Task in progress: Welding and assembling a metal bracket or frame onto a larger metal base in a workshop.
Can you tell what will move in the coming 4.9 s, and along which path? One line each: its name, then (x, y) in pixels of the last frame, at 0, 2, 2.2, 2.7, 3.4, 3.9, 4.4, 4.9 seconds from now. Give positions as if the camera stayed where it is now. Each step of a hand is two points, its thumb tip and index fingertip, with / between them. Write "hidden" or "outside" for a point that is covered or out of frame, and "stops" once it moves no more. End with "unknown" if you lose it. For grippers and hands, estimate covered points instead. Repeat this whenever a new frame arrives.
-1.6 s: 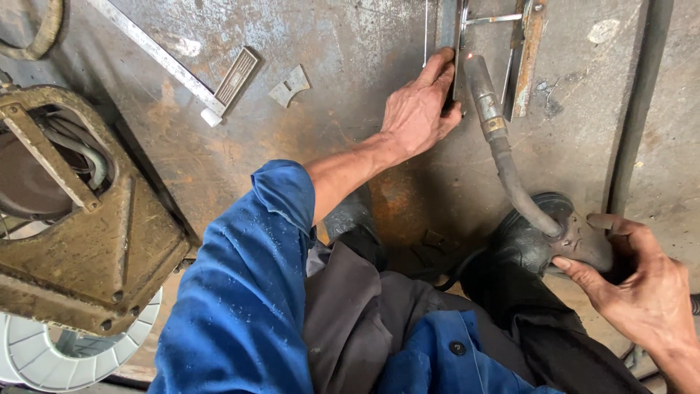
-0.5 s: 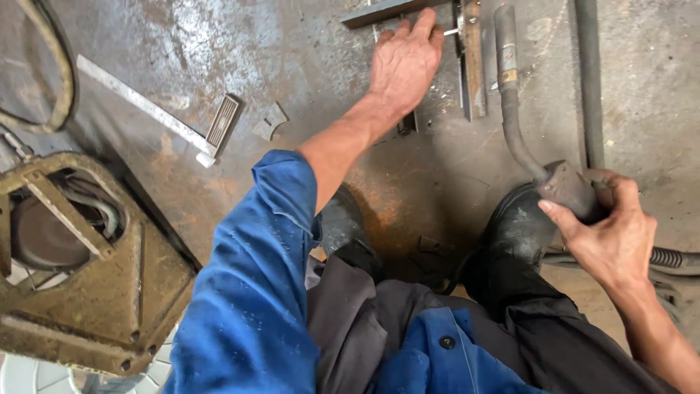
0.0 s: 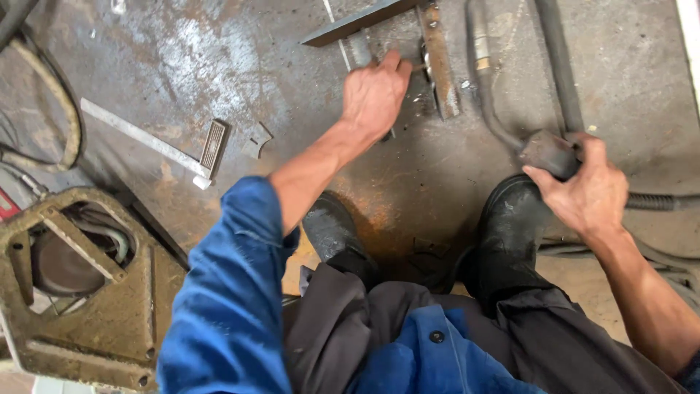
welded H-shaped metal bracket: (418, 68) hidden hidden hidden hidden hidden (576, 41) (576, 41)
narrow flat metal strip: hidden hidden hidden hidden (328, 176) (363, 157) (399, 139) (408, 145)
notched metal side plate: hidden hidden hidden hidden (380, 145) (414, 141) (451, 131) (434, 150)
left hand: (389, 80)/(400, 74) (364, 125)/(349, 130) (354, 203)/(347, 189) (372, 230)/(361, 232) (320, 194)/(304, 183) (335, 201)/(325, 186) (391, 153)/(395, 154) (391, 157)/(395, 153)
right hand: (529, 172)/(578, 141) (439, 163)/(444, 158) (385, 234)/(386, 221) (371, 210)/(373, 202) (387, 163)/(393, 140) (415, 140)/(411, 145) (454, 143)/(444, 142) (440, 154)/(437, 156)

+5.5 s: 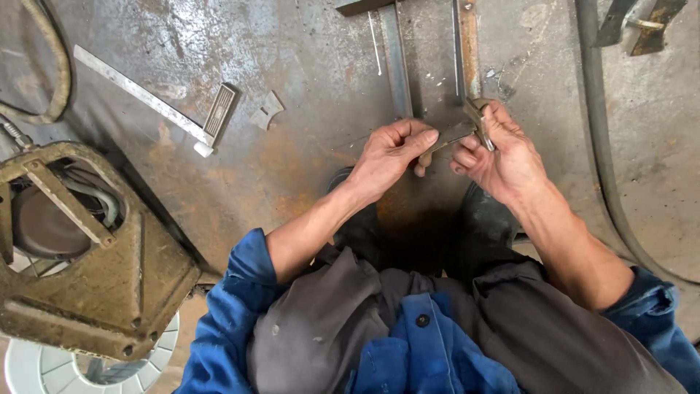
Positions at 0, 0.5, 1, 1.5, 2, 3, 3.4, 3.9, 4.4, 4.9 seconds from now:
welded H-shaped metal bracket: (640, 24) (640, 24) (640, 24) (640, 24) (640, 24) (576, 81) (546, 84) (556, 84) (559, 77) (536, 79)
narrow flat metal strip: (448, 138) (468, 140) (469, 135) (455, 139) (444, 132) (446, 124) (445, 124) (447, 124) (468, 109) (481, 96)
notched metal side plate: (479, 123) (494, 125) (497, 122) (495, 126) hidden hidden hidden hidden hidden (557, 89)
left hand: (432, 133)/(436, 141) (446, 142)/(449, 143) (446, 147)/(454, 134) (445, 157)/(449, 136) (431, 137)/(431, 124) (420, 125)/(426, 133) (424, 129)/(430, 136) (425, 138)/(431, 138) (454, 128)/(457, 120) (470, 116)/(471, 109)
right hand: (489, 107)/(480, 115) (501, 114)/(488, 117) (504, 117)/(493, 114) (506, 119)/(487, 117) (488, 131)/(480, 128) (623, 78)/(617, 95) (587, 59)/(578, 67) (625, 47)/(595, 67) (541, 96)/(539, 97) (525, 98)/(525, 98)

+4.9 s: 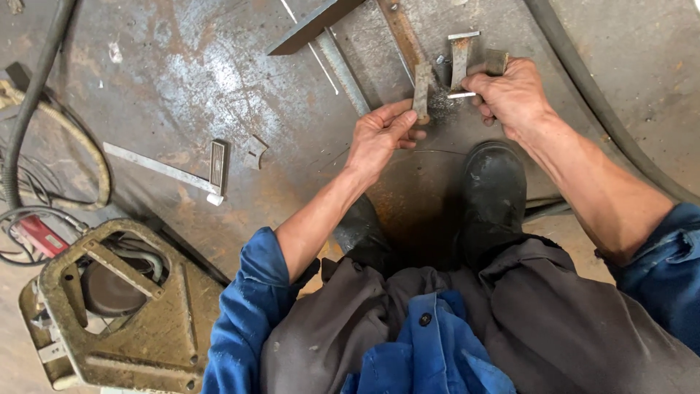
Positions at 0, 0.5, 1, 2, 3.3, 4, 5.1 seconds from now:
welded H-shaped metal bracket: (460, 63) (442, 76) (590, 1) outside stops
narrow flat metal strip: (421, 91) (425, 86) (416, 87) (432, 103) (415, 109) (401, 120) (373, 118)
notched metal side plate: (494, 61) (480, 74) (466, 72) (434, 69) (438, 83) (413, 78) (352, 131)
left hand: (414, 115)/(419, 105) (413, 111)/(418, 97) (403, 112)/(409, 100) (408, 127)/(420, 116) (398, 135)/(396, 117) (393, 140)/(389, 123) (330, 124)/(346, 110)
right hand: (465, 80)/(466, 80) (449, 92)/(446, 92) (600, 17)/(592, 8) (459, 70)/(435, 71) (431, 106)/(429, 53) (422, 98)/(423, 86) (400, 104)/(396, 97)

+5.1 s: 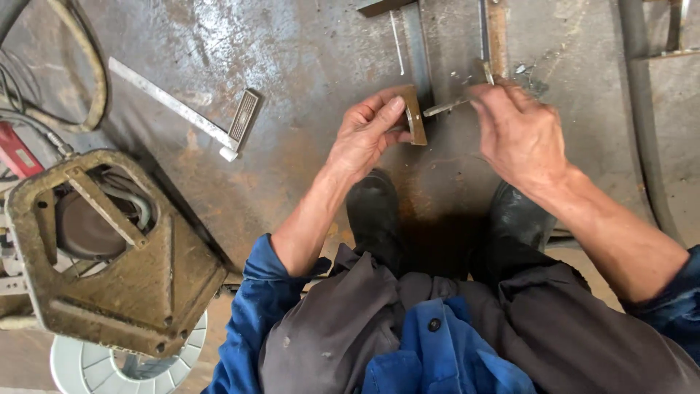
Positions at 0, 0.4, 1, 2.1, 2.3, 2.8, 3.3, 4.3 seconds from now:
narrow flat metal strip: (444, 107) (453, 104) (448, 77) (465, 49) (465, 51) (478, 49) (478, 49) (471, 50)
notched metal side plate: (413, 115) (427, 109) (427, 89) (442, 62) (442, 65) (442, 63) (444, 55) (440, 55)
notched metal side plate: (488, 76) (491, 73) (481, 53) (492, 38) (490, 42) hidden hidden hidden
left hand: (397, 101)/(412, 93) (413, 96)/(420, 82) (421, 70)/(421, 71) (451, 74)/(445, 34) (452, 82)/(448, 35) (450, 83)/(441, 29) (442, 80)/(441, 30) (452, 68)/(451, 42)
right hand: (476, 100)/(476, 92) (481, 101)/(481, 89) (476, 78)/(475, 70) (485, 63)/(484, 51) (493, 65)/(486, 56) (487, 58)/(488, 51) (488, 60)/(490, 46) (481, 59)/(481, 48)

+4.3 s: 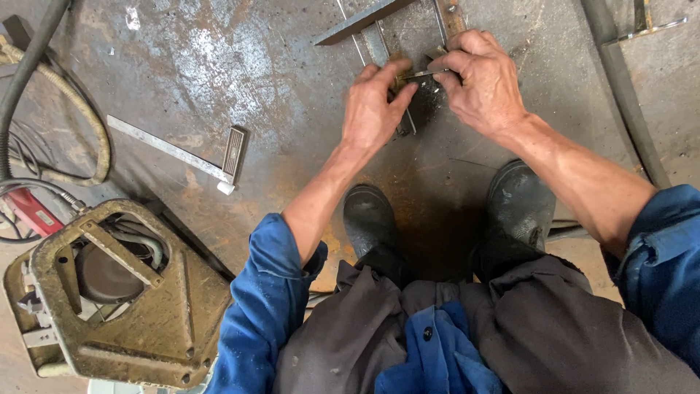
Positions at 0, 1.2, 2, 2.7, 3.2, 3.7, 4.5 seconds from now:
narrow flat metal strip: (422, 73) (435, 65) (430, 62) (426, 54) (418, 45) stops
notched metal side plate: (398, 77) (397, 62) hidden hidden (388, 59) (385, 53) (391, 53)
notched metal side plate: hidden (454, 49) (448, 48) (448, 44) (444, 41) (443, 35) (444, 28)
left hand: (412, 88)/(407, 63) (410, 80)/(406, 72) (405, 80)/(404, 62) (410, 65)/(398, 47) (402, 88)/(383, 73) (397, 76)/(379, 66) (396, 77)/(375, 68)
right hand: (438, 76)/(436, 66) (455, 69)/(461, 37) (444, 74)/(447, 39) (443, 77)/(450, 36) (444, 71)/(449, 42) (443, 60)/(452, 45) (443, 57)/(447, 50)

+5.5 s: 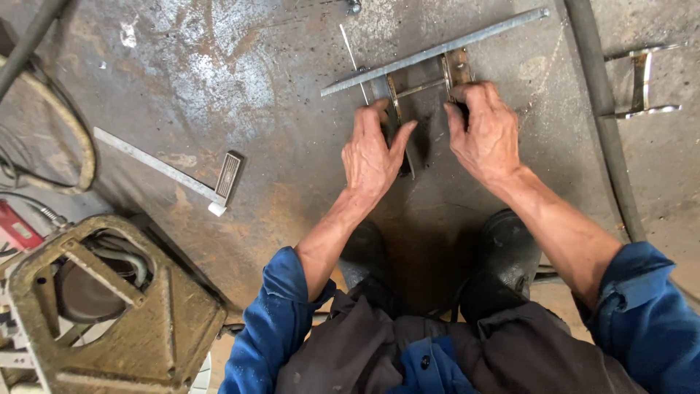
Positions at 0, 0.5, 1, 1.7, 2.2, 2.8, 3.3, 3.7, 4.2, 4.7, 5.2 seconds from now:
left hand: (411, 125)/(382, 102) (399, 123)/(383, 113) (414, 115)/(407, 85) (411, 118)/(395, 82) (411, 116)/(395, 72) (411, 119)/(398, 76) (413, 117)/(396, 74) (412, 113)/(389, 75) (416, 113)/(391, 97) (414, 114)/(397, 101) (414, 115)/(396, 108)
right hand: (450, 107)/(459, 93) (453, 110)/(466, 92) (455, 105)/(462, 83) (501, 132)/(520, 110) (552, 142)/(569, 132) (674, 138)/(687, 121) (651, 140)/(667, 119) (520, 130)/(533, 118) (467, 103)/(475, 102) stops

